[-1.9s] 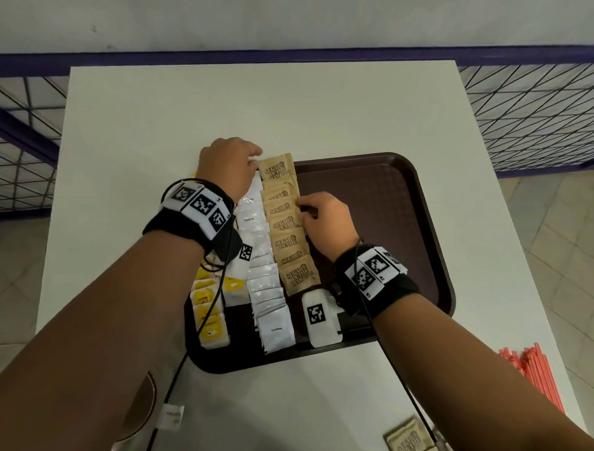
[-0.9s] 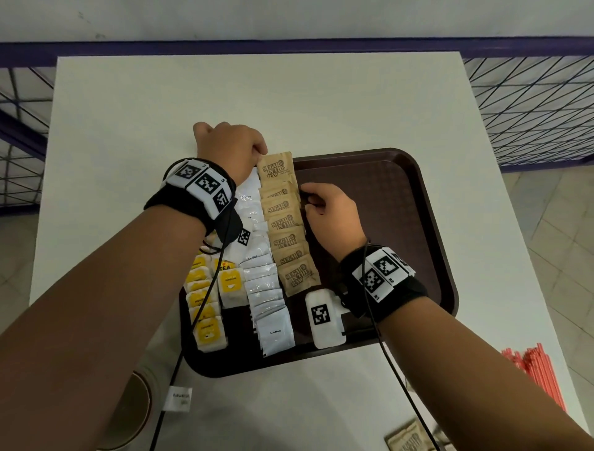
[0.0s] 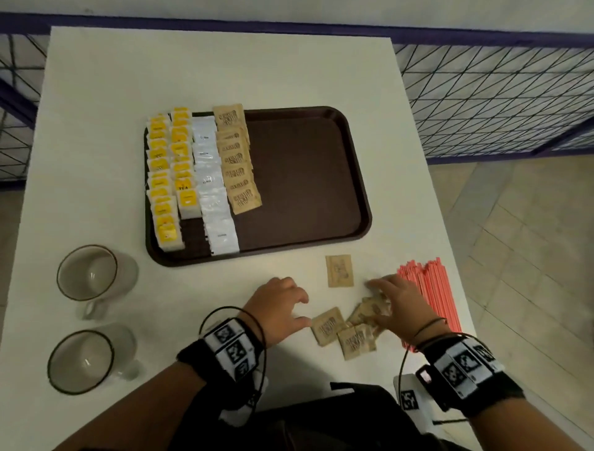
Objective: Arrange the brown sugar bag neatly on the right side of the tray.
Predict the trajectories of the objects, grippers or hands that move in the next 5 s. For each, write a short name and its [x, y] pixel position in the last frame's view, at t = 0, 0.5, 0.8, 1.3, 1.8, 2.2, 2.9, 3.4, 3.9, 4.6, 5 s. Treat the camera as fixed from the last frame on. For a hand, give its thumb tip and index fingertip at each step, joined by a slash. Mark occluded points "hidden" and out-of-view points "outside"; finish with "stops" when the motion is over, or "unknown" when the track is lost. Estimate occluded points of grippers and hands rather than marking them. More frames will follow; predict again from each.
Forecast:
stack of brown sugar packets: [329, 326] [336, 302] [285, 303] [264, 294] [237, 285] [222, 294] [229, 312] [245, 327] [231, 326] [235, 337] [230, 313]
left hand: [313, 320]/[307, 298] [326, 305]/[319, 305] [286, 297]/[280, 303] [237, 253]/[286, 271] [234, 276]/[249, 266] [212, 271]/[236, 256] [195, 262]/[252, 261] [220, 264]/[271, 286] [216, 267]/[254, 298] [228, 273]/[260, 283] [197, 258]/[260, 280]
right hand: [369, 317]/[366, 283] [350, 312]/[351, 294] [352, 291]/[355, 290] [319, 289]/[312, 279] [274, 299]/[274, 264] [263, 284]/[266, 267] [262, 268]/[266, 256] [236, 311]/[222, 311] [225, 348]/[222, 309] [232, 331]/[216, 329] [238, 309]/[215, 286]

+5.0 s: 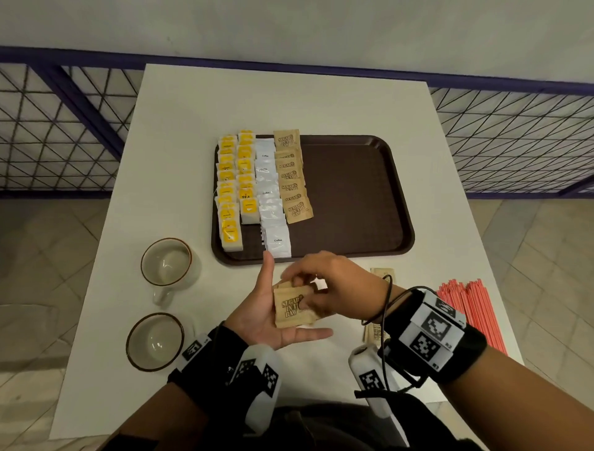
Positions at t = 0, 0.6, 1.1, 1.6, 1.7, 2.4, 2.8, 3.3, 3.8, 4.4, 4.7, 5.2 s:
stack of brown sugar packets: [295, 305] [294, 296] [328, 306] [320, 293] [318, 290] [303, 266] [285, 259] [282, 271] [291, 261] [285, 266] [283, 263] [292, 259]
brown sugar packet: [382, 274] [382, 274] [382, 274] [395, 280] [388, 281] [318, 247] [306, 233] [318, 233] hidden hidden hidden hidden
brown sugar packet: [373, 333] [373, 333] [373, 333] [383, 329] [380, 327] [314, 293] hidden hidden hidden hidden hidden hidden
left hand: [272, 251]/[324, 276] [304, 271]/[317, 272] [343, 323]/[337, 314] [375, 324]/[376, 309] [371, 323]/[371, 315] [306, 282]/[313, 275] [290, 245]/[298, 237] [289, 267]/[302, 251] [262, 233]/[314, 246] [269, 234]/[304, 241] [268, 237]/[300, 233] [296, 251]/[302, 242]
right hand: [303, 301]/[285, 278] [302, 315]/[298, 264] [396, 319]/[399, 291] [394, 292]/[399, 285] [382, 293]/[385, 283] [321, 273]/[316, 268] [306, 246]/[301, 246] [323, 237]/[320, 227] [299, 243]/[288, 236] [303, 245]/[300, 246] [317, 239]/[319, 208] [304, 243]/[300, 244]

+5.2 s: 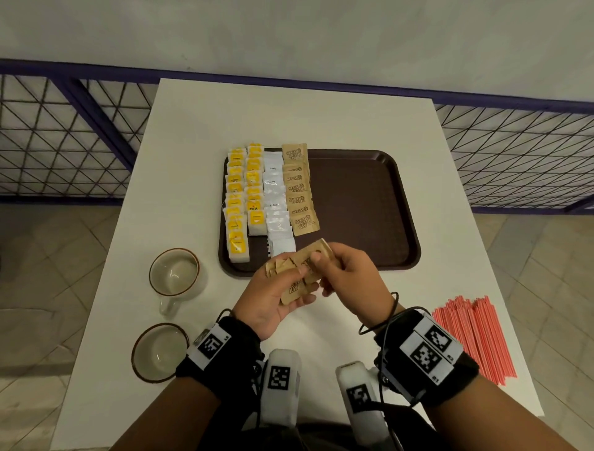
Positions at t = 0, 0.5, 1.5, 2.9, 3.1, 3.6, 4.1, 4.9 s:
stack of brown sugar packets: [299, 272] [294, 285] [301, 265] [314, 247] [318, 247] [312, 249] [314, 245] [312, 250]
left hand: [303, 264]/[309, 255] [263, 246]/[309, 257] [290, 238]/[307, 248] [301, 215]/[301, 217] [301, 216]/[301, 219] [301, 216]/[300, 216] [306, 226]/[303, 226] [307, 221]/[309, 220]
right hand: [312, 257]/[307, 258] [293, 289]/[299, 243] [309, 269]/[303, 241] [325, 239]/[327, 240] [331, 241]/[332, 243] [324, 244]/[331, 243] [327, 245]/[336, 241] [325, 246]/[325, 246]

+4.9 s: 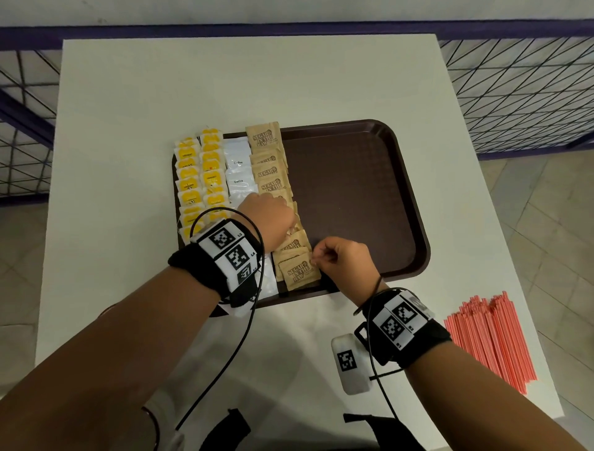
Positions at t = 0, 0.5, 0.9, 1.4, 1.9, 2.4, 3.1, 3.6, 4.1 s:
small bunch of brown sugar packets: hidden hidden [261, 212] [225, 232] [227, 235] [229, 237] [300, 163] [301, 157] [304, 151]
left hand: [290, 233]/[291, 228] [284, 250]/[283, 247] [276, 216]/[277, 217] [244, 226]/[253, 224] [244, 223]/[255, 220] [246, 225]/[263, 222] [295, 142]/[300, 146] [288, 126]/[294, 129] [286, 117]/[289, 122]
right hand: [315, 261]/[315, 262] [310, 268]/[312, 266] [312, 261]/[307, 249] [315, 251]/[308, 235] [312, 248]/[302, 230] [309, 242]/[296, 215] [311, 162]/[307, 155] [315, 150]/[317, 153] [326, 144]/[325, 145]

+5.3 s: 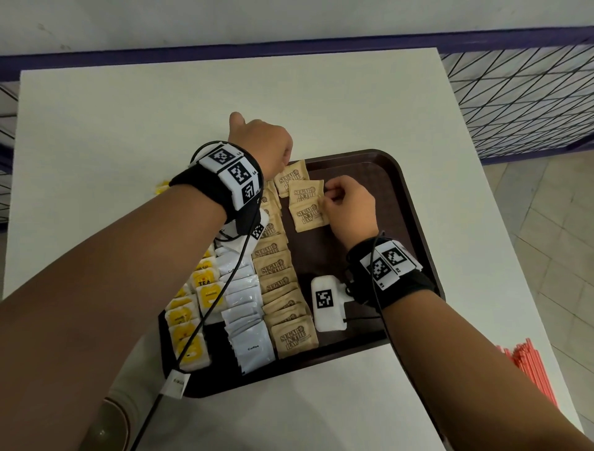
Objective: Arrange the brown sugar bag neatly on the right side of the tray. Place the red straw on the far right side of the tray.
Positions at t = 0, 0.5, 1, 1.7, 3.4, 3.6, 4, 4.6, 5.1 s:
bundle of red straws: [532, 369] [532, 369] [532, 369] [532, 369] hidden [459, 425] outside outside [312, 415]
left hand: [273, 152]/[280, 163] [288, 166]/[285, 169] [280, 177]/[282, 180] unknown
right hand: [323, 196]/[325, 189] [313, 199]/[316, 186] [320, 204]/[311, 197] unknown

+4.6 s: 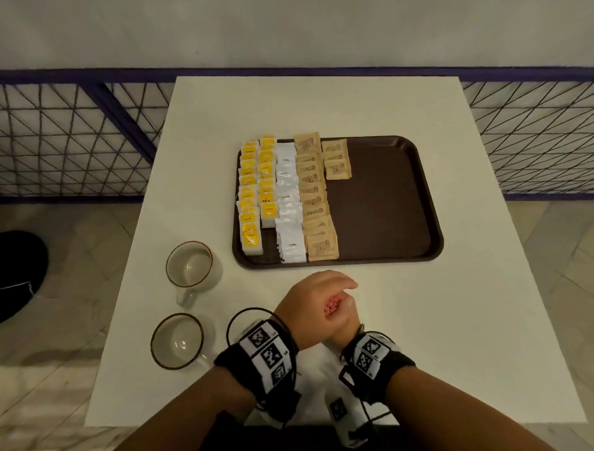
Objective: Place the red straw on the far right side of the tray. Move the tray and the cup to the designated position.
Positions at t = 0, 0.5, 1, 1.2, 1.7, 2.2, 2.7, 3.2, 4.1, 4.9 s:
dark brown tray: [335, 199] [335, 199] [335, 199] [335, 199] [335, 199] [335, 199] [335, 199] [335, 199] [333, 198] [356, 165]
bundle of red straws: [332, 305] [329, 283] [380, 231] [394, 220] [394, 211] [395, 217] [391, 219] [392, 220] [398, 218] [398, 218]
left hand: [348, 297]/[356, 281] [348, 268]/[336, 281] [369, 187]/[370, 185] [378, 217]/[379, 216] [388, 222]/[387, 204] [385, 213]/[378, 200] [377, 214]/[372, 203] [374, 212]/[372, 202] [257, 286]/[241, 276] [272, 224]/[273, 224]

